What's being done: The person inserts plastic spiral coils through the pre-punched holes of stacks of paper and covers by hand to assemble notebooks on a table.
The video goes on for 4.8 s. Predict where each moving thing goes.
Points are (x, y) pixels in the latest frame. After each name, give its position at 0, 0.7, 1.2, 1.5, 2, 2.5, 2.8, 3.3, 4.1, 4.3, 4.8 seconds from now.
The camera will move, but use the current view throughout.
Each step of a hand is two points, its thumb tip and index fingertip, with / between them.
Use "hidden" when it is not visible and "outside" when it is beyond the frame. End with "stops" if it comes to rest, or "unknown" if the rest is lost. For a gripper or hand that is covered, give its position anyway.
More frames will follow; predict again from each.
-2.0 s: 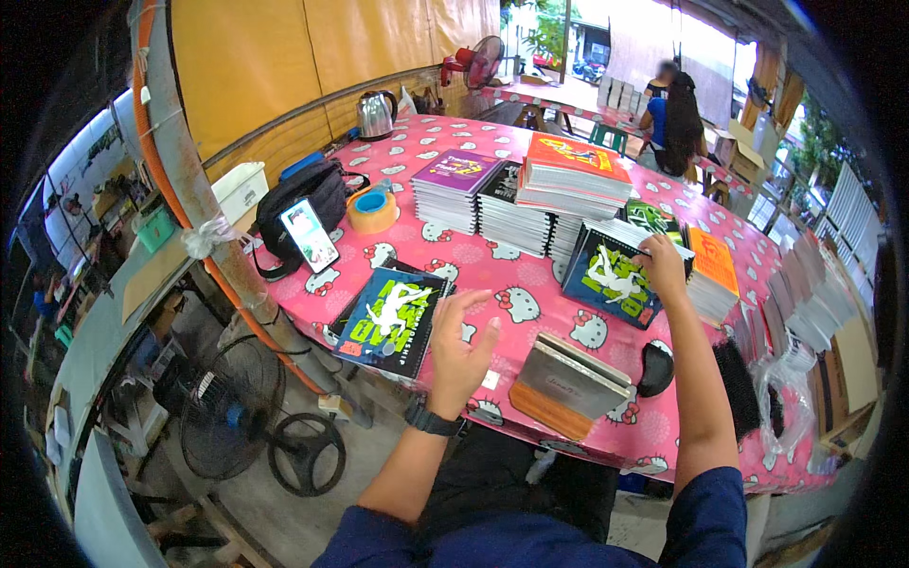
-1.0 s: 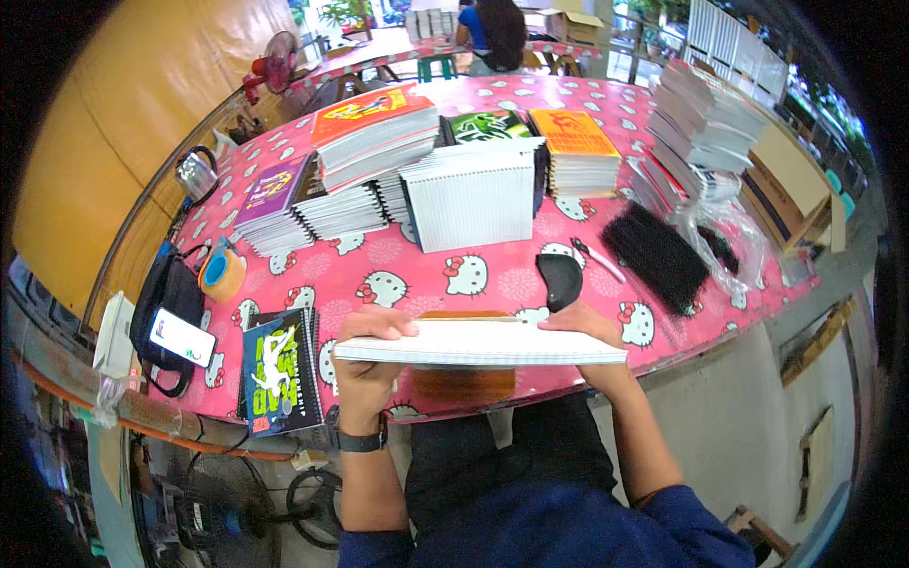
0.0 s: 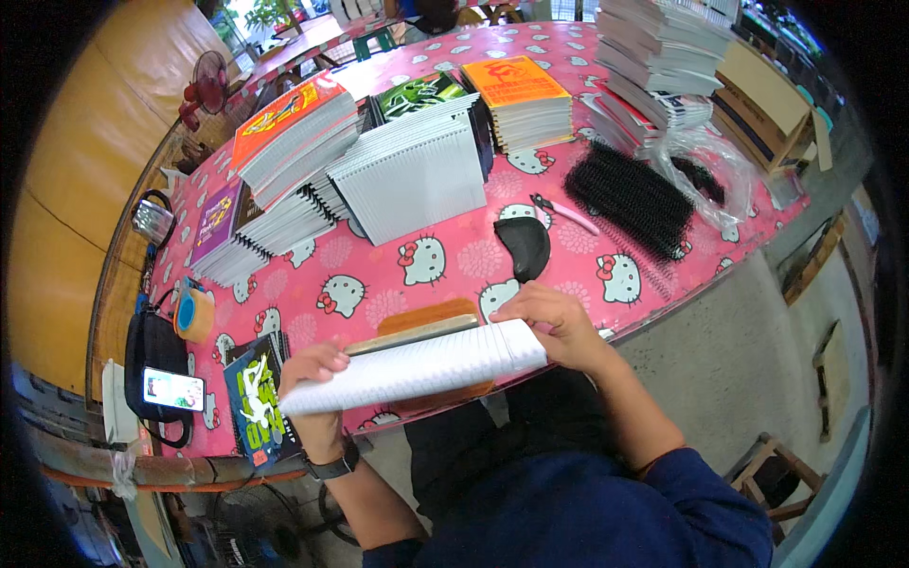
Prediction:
blue badminton notebook: (415, 366) (401, 341) (410, 345) (410, 346) (393, 347) (412, 349) (408, 351) (413, 348) (382, 349) (380, 348) (394, 343)
badminton cover sheet: hidden hidden hidden hidden hidden (435, 166) (409, 196) stops
black plastic spiral coil: hidden hidden hidden hidden hidden hidden hidden (633, 251) (566, 305) (555, 312) (525, 337)
left hand: (341, 385)/(323, 375) (348, 370)/(310, 338) (346, 370)/(315, 351) (349, 366)/(319, 353) (437, 361)/(426, 324) (447, 352)/(456, 333) (441, 353)/(446, 334) (452, 344)/(457, 322) (485, 324)/(463, 292) (495, 338)/(449, 280) (302, 363)/(295, 339)
right hand: (513, 338)/(498, 316) (493, 316)/(472, 305) (486, 309)/(467, 314) (488, 305)/(470, 314) (479, 330)/(464, 322) (546, 85)/(541, 88) (469, 144)/(476, 142) (602, 234)/(605, 229) (547, 300)/(533, 281) (522, 311)/(508, 288) (480, 351)/(468, 309)

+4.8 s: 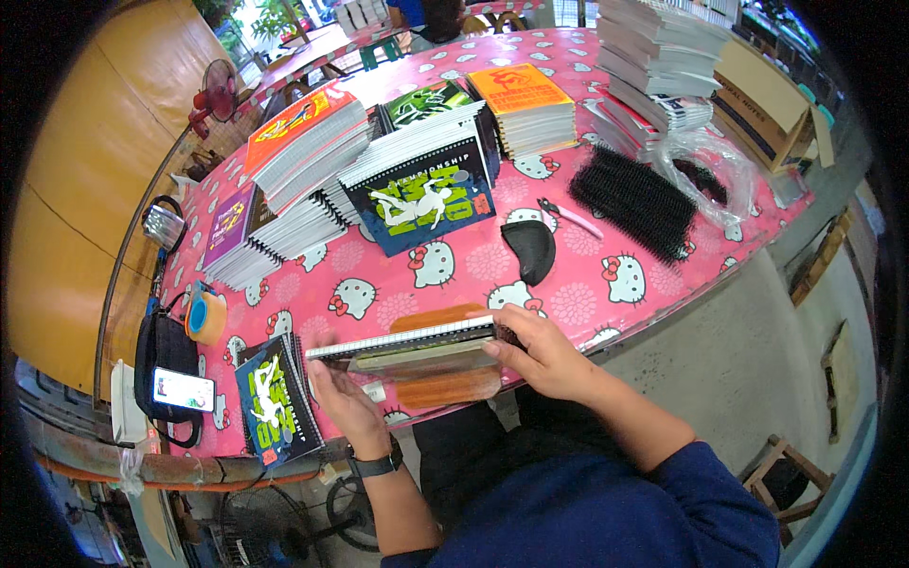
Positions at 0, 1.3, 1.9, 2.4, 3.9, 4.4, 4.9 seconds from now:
blue badminton notebook: (405, 342) (392, 337) (402, 347) (402, 347) (399, 339) (383, 346) (395, 335)
black rubber pad: (530, 250) (530, 250) (530, 250) (530, 250) (537, 247) (521, 273) (495, 298)
black plastic spiral coil: (533, 334) (547, 315) (548, 326) (548, 326) (548, 326) (518, 326) (543, 285)
left hand: (314, 362)/(307, 339) (496, 328)/(487, 309) (253, 450)/(241, 445) (245, 454)/(249, 434) (494, 337)/(484, 297) (485, 331)/(472, 319) (495, 330)/(479, 313)
right hand: (488, 348)/(477, 308) (517, 320)/(490, 286) (309, 401)/(301, 376) (276, 336)/(279, 334) (554, 276)/(529, 237) (546, 280)/(513, 256) (535, 272)/(484, 276)

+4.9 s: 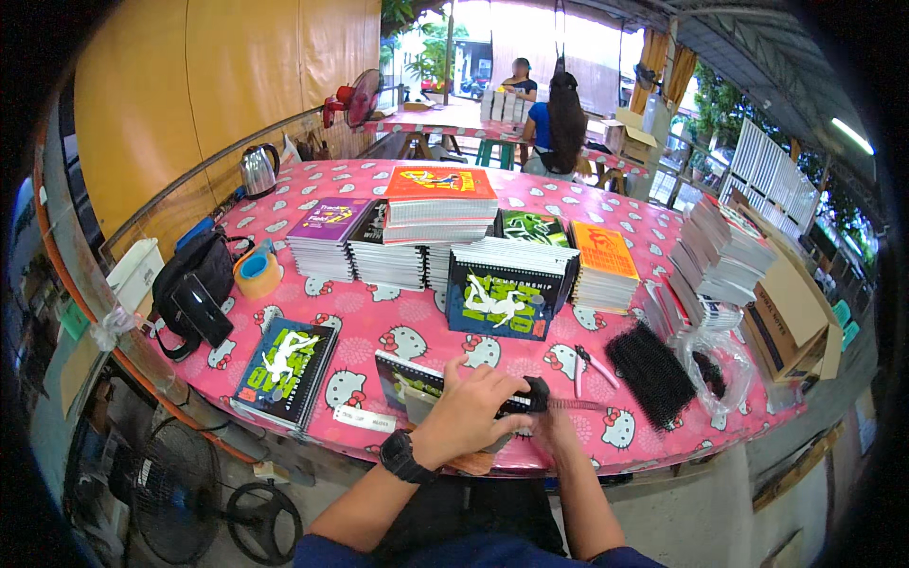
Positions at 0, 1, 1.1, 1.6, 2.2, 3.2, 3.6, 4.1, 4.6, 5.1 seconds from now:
blue badminton notebook: (433, 388) (460, 402) (461, 402) (455, 393) (461, 395) (465, 400) (480, 400) (499, 426) (497, 425) (266, 367)
black rubber pad: (528, 396) (525, 385) (508, 385) (491, 370) (467, 366) (427, 354) (533, 377) stops
pink-handled cutting pliers: (591, 368) (591, 368) (591, 368) (591, 368) (591, 368) (591, 368) (591, 368) (550, 396) (586, 365) (586, 365)
black plastic spiral coil: (562, 405) (540, 425) (547, 422) (540, 418) (514, 404) (484, 399) (486, 387) (506, 399) (497, 397) hidden
left hand: (523, 416)/(517, 399) (481, 409)/(468, 388) (475, 408)/(460, 386) (465, 402)/(447, 358) (401, 368)/(388, 343) (399, 373)/(392, 349) (410, 370)/(411, 356) (512, 402)/(511, 387) (494, 400)/(490, 376) (234, 378)/(220, 375)
right hand: (564, 392)/(522, 379) (526, 389)/(510, 382) (515, 390)/(505, 385) (503, 374)/(486, 372) (479, 364)/(463, 361) (432, 353)/(423, 356) (539, 396)/(545, 366) (517, 407)/(535, 393) (516, 407)/(526, 375) (583, 393)/(588, 374)

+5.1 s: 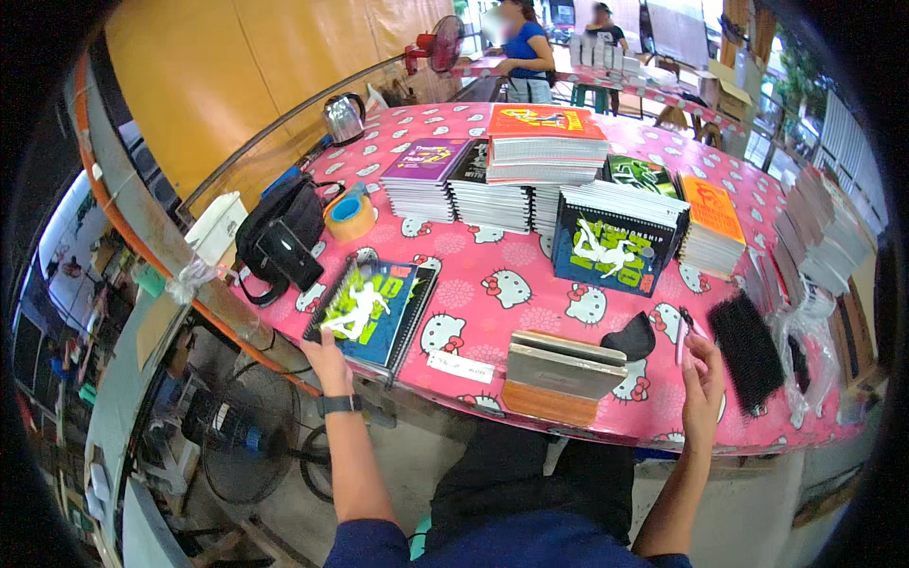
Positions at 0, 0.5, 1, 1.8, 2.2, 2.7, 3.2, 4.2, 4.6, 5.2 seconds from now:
blue badminton notebook: (362, 308) (378, 308) stops
blue badminton notebook: (611, 248) (611, 248) (606, 234) (620, 342) (551, 343) (549, 346) (547, 346) (574, 339) (571, 335) (563, 341)
black plastic spiral coil: hidden hidden hidden hidden hidden (733, 363) (734, 364) (664, 376) (653, 375) (641, 387)
left hand: (327, 320)/(312, 317) (415, 336)/(389, 301) (425, 330)/(404, 298) (556, 340)/(540, 314) (497, 346)/(485, 314) (482, 296)/(491, 283) (472, 295)/(479, 307) (621, 375)/(620, 345) (604, 370)/(610, 361) (607, 383)/(616, 367)
right hand: (688, 361)/(695, 340) (650, 276)/(654, 257) (630, 210)/(634, 201) (634, 371)/(635, 366) (578, 408)/(622, 355) (707, 364)/(721, 355) (718, 354)/(723, 355) (644, 375)/(640, 355) (633, 378)/(629, 363) (625, 381)/(620, 354)

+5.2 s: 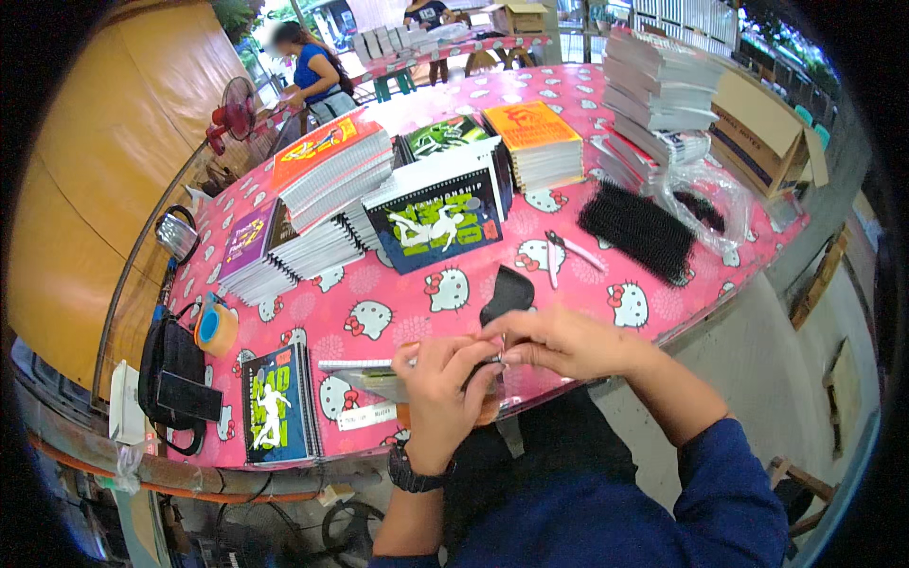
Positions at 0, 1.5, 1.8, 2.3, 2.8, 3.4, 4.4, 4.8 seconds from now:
blue badminton notebook: (395, 373) (394, 367) (402, 365) (421, 363) (418, 362) (434, 356) stops
black rubber pad: (508, 294) (496, 309) (495, 326) (477, 315) (464, 319) (457, 320) (449, 309) (432, 315)
black plastic spiral coil: (528, 349) (560, 311) (562, 345) (537, 348) (536, 332) (498, 349) (507, 328) (497, 336)
left hand: (491, 366)/(487, 348) (494, 340)/(481, 333) (464, 360)/(435, 340) (453, 361)/(424, 339) (453, 364)/(412, 332) (419, 365)/(344, 350) (405, 353)/(338, 324) (407, 356)/(343, 321)
right hand: (507, 355)/(487, 331) (510, 305)/(497, 320) (521, 313)/(487, 316) (497, 315)/(477, 312) (480, 311)/(457, 312) (454, 298)/(445, 315) (469, 314)/(433, 307) (450, 316)/(419, 308)

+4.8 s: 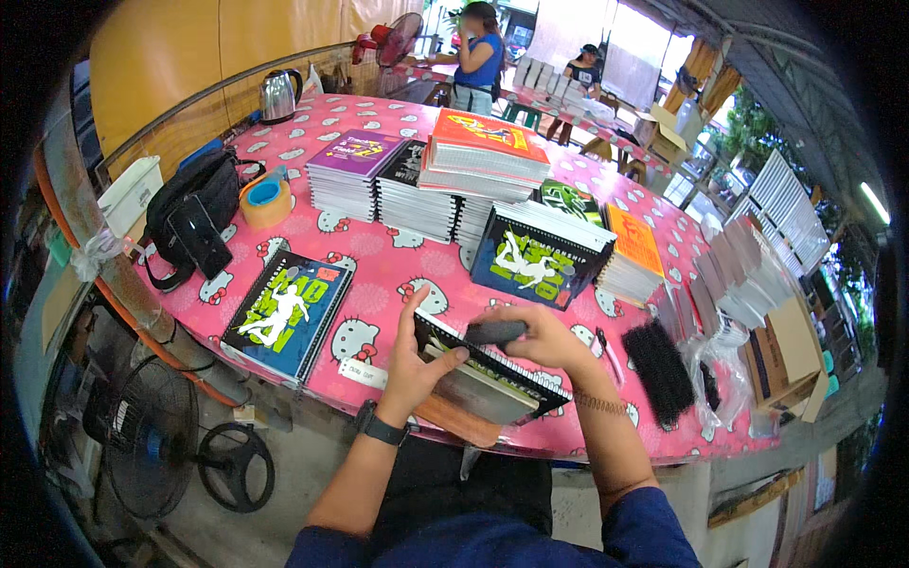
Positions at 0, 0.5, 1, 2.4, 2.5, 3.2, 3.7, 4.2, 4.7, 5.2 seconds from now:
blue badminton notebook: (489, 365) (489, 368) (489, 365) (466, 324) (336, 273) (281, 308) stops
blue badminton notebook: (533, 263) (533, 263) (533, 263) (533, 263) (533, 263) (536, 260) (544, 224) (502, 328) (449, 356) (432, 348)
black rubber pad: (496, 332) (477, 313) (488, 319) (511, 343) stops
black plastic spiral coil: (537, 382) (525, 373) (513, 363) (473, 306) (345, 254) hidden hidden hidden hidden hidden
left hand: (468, 352)/(424, 286) (469, 354)/(425, 288) (447, 336)/(419, 287) (367, 281)/(366, 275) (222, 204)/(240, 202) (345, 264)/(331, 268) (331, 243)/(321, 228) (433, 327)/(423, 281) (388, 343)/(390, 312) (376, 297)/(386, 289)
right hand: (510, 343)/(489, 320) (492, 332)/(470, 305) (504, 332)/(489, 307) (560, 354)/(611, 296) (587, 370)/(641, 309) (542, 275)/(547, 255) (553, 226)/(561, 214) (553, 385)/(566, 357) (541, 400)/(541, 384) (630, 363)/(640, 358)

